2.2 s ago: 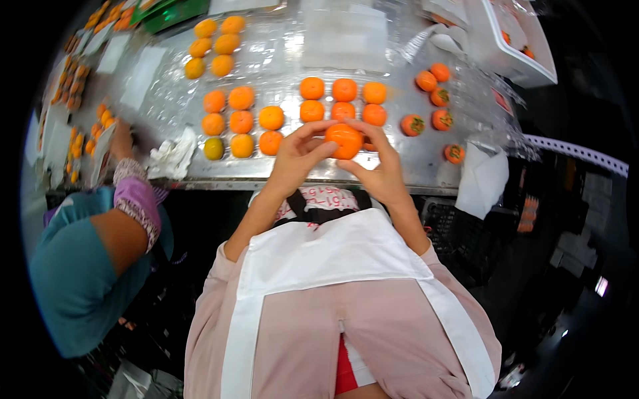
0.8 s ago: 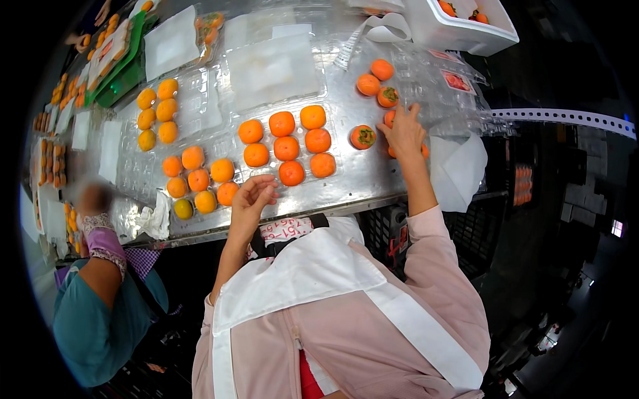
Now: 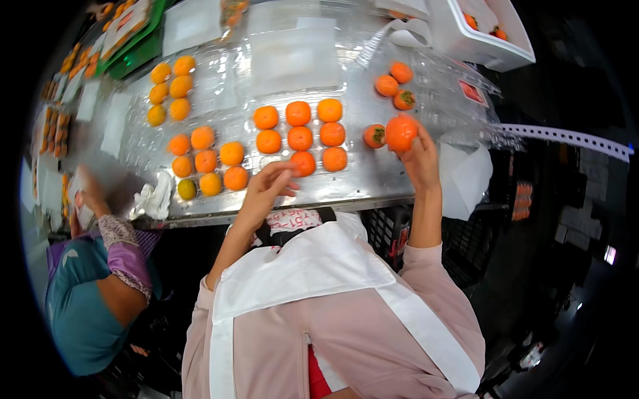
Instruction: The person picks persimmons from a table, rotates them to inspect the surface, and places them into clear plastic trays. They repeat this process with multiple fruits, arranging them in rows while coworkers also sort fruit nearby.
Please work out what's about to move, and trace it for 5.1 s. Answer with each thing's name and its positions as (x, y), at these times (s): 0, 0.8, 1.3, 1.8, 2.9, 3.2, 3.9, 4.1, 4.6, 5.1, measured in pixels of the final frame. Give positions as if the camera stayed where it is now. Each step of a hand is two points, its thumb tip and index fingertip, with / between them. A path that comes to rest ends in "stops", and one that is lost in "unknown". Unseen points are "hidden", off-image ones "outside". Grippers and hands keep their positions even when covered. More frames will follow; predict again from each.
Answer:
red-orange persimmon: (401, 133) (289, 183) (287, 184) (287, 167) (207, 164) (198, 175) (353, 139) (368, 133) (315, 153) (402, 119)
left hand: (288, 172)/(295, 166) (274, 152)/(303, 152) (271, 158)/(304, 157) (284, 176)/(289, 147) (181, 172)/(214, 133) (212, 200)/(199, 143) (247, 186)/(237, 166) (268, 182)/(263, 163) (309, 149)/(318, 145) (286, 179)/(293, 172)
right hand: (409, 138)/(403, 117) (272, 209)/(267, 154) (270, 204)/(271, 156) (321, 150)/(309, 132) (237, 151)/(238, 132) (240, 180)/(241, 158) (345, 145)/(357, 126) (373, 135)/(369, 121) (313, 174)/(316, 133) (395, 122)/(407, 111)

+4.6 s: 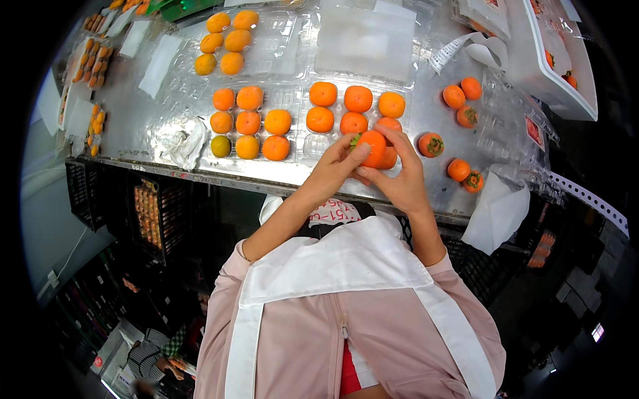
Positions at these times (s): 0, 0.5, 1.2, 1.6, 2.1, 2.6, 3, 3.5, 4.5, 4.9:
red-orange persimmon: (369, 149) (462, 135) stops
orange persimmon: (466, 117) (466, 117) (466, 117) (462, 115) (471, 118) (464, 130) hidden hidden hidden hidden
left hand: (365, 144)/(373, 139) (330, 165)/(338, 159) (336, 169)/(341, 162) stops
right hand: (361, 170)/(376, 128) (455, 136)/(469, 128) (469, 134)/(476, 130) (456, 115)/(469, 104) (486, 116)/(468, 116) (487, 133)/(464, 111) unknown

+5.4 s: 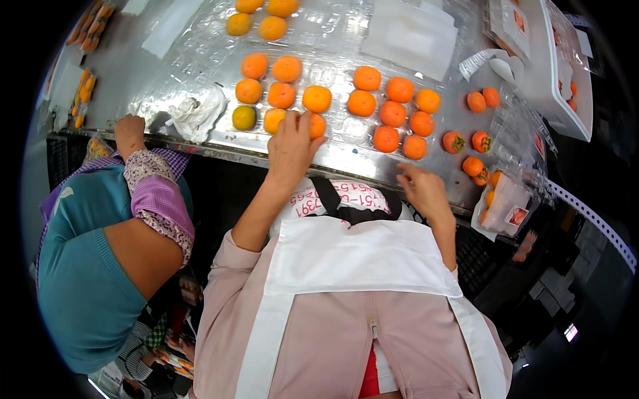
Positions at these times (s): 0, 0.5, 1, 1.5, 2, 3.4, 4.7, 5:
light orange persimmon: (315, 126) (313, 126) (321, 133) (329, 145) (353, 156) (367, 152) (356, 135) (356, 135)
left hand: (324, 138)/(310, 113) (317, 131)/(309, 107) (288, 116)/(338, 123) (317, 123)/(350, 139) (322, 128)/(363, 139) (362, 165)/(361, 128) (337, 152)/(338, 147) (343, 136)/(345, 133)
right hand: (401, 178)/(402, 169) (407, 177)/(406, 168) (406, 172)/(405, 162) (372, 168)/(379, 136) (341, 176)/(347, 138) (363, 166)/(375, 126) (395, 108)/(404, 98) (449, 63)/(455, 61)

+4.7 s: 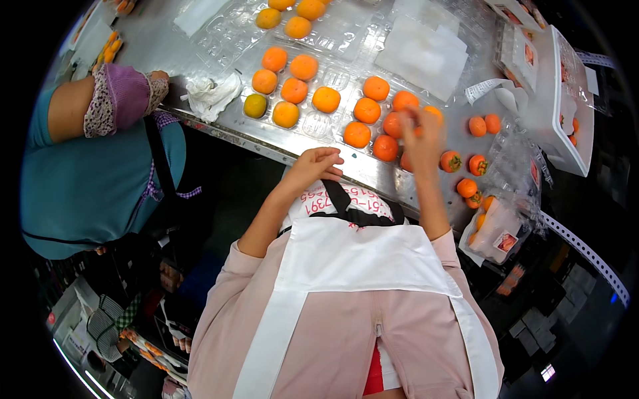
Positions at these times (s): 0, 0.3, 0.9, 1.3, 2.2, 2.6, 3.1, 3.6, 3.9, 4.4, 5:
orange persimmon: (421, 140) (421, 140) (421, 140) (421, 140) (419, 148) (415, 164) (412, 164) (396, 164) (397, 168) (400, 167) (392, 166)
clear plastic clamshell tray: (408, 94) (408, 94) (412, 96) (418, 103) (413, 106) stops
left hand: (337, 155)/(339, 153) (345, 143)/(347, 143) (342, 140)/(340, 143) (345, 144)/(342, 146) (352, 158)/(353, 152) (416, 188)/(422, 145) (410, 188)/(414, 140) (401, 184)/(401, 143) (399, 188)/(403, 150) stops
right hand: (400, 119)/(410, 112) (455, 92)/(461, 92) (451, 89)/(451, 90) (458, 99)/(460, 99) (416, 150)/(434, 149) (424, 175)/(426, 147) (408, 185)/(424, 148) (401, 187)/(411, 153) (402, 166)/(404, 154) (410, 158)/(405, 148) (404, 155)/(396, 152)

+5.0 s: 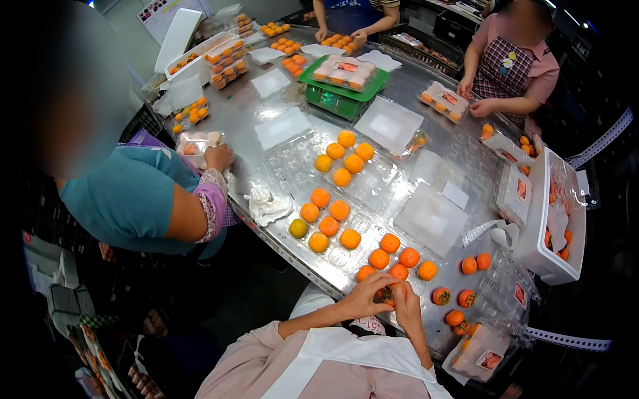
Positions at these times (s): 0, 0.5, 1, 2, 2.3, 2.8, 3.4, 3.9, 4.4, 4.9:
left hand: (391, 308)/(399, 281) (389, 310)/(400, 280) (388, 306)/(396, 278) (389, 304)/(389, 277) (391, 305)/(394, 277) (389, 302)/(393, 272) (388, 304)/(384, 272) (387, 303)/(392, 273) (385, 302)/(394, 278) (387, 304)/(388, 273)

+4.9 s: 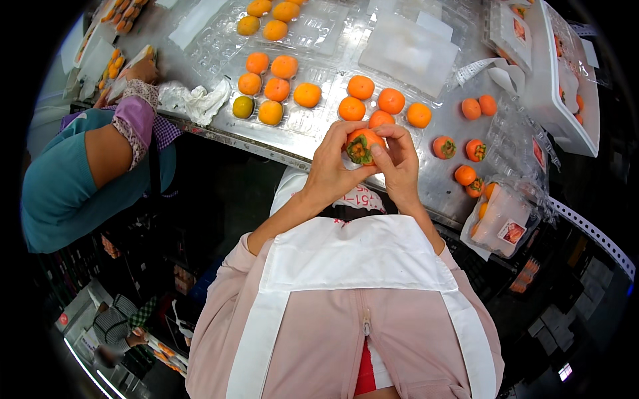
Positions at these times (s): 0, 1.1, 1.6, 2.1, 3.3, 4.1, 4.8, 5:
left hand: (375, 167)/(364, 124) (374, 170)/(370, 121) (373, 173)/(379, 129) (373, 171)/(377, 126) (378, 178)/(379, 131) (374, 168)/(369, 123) (358, 141)/(366, 125) (362, 146)/(366, 128)
right hand: (374, 147)/(380, 132) (392, 140)/(391, 129) (373, 151)/(379, 130) (370, 158)/(376, 130) (383, 138)/(378, 134) (365, 163)/(374, 134) (373, 158)/(382, 131) (375, 154)/(383, 128)

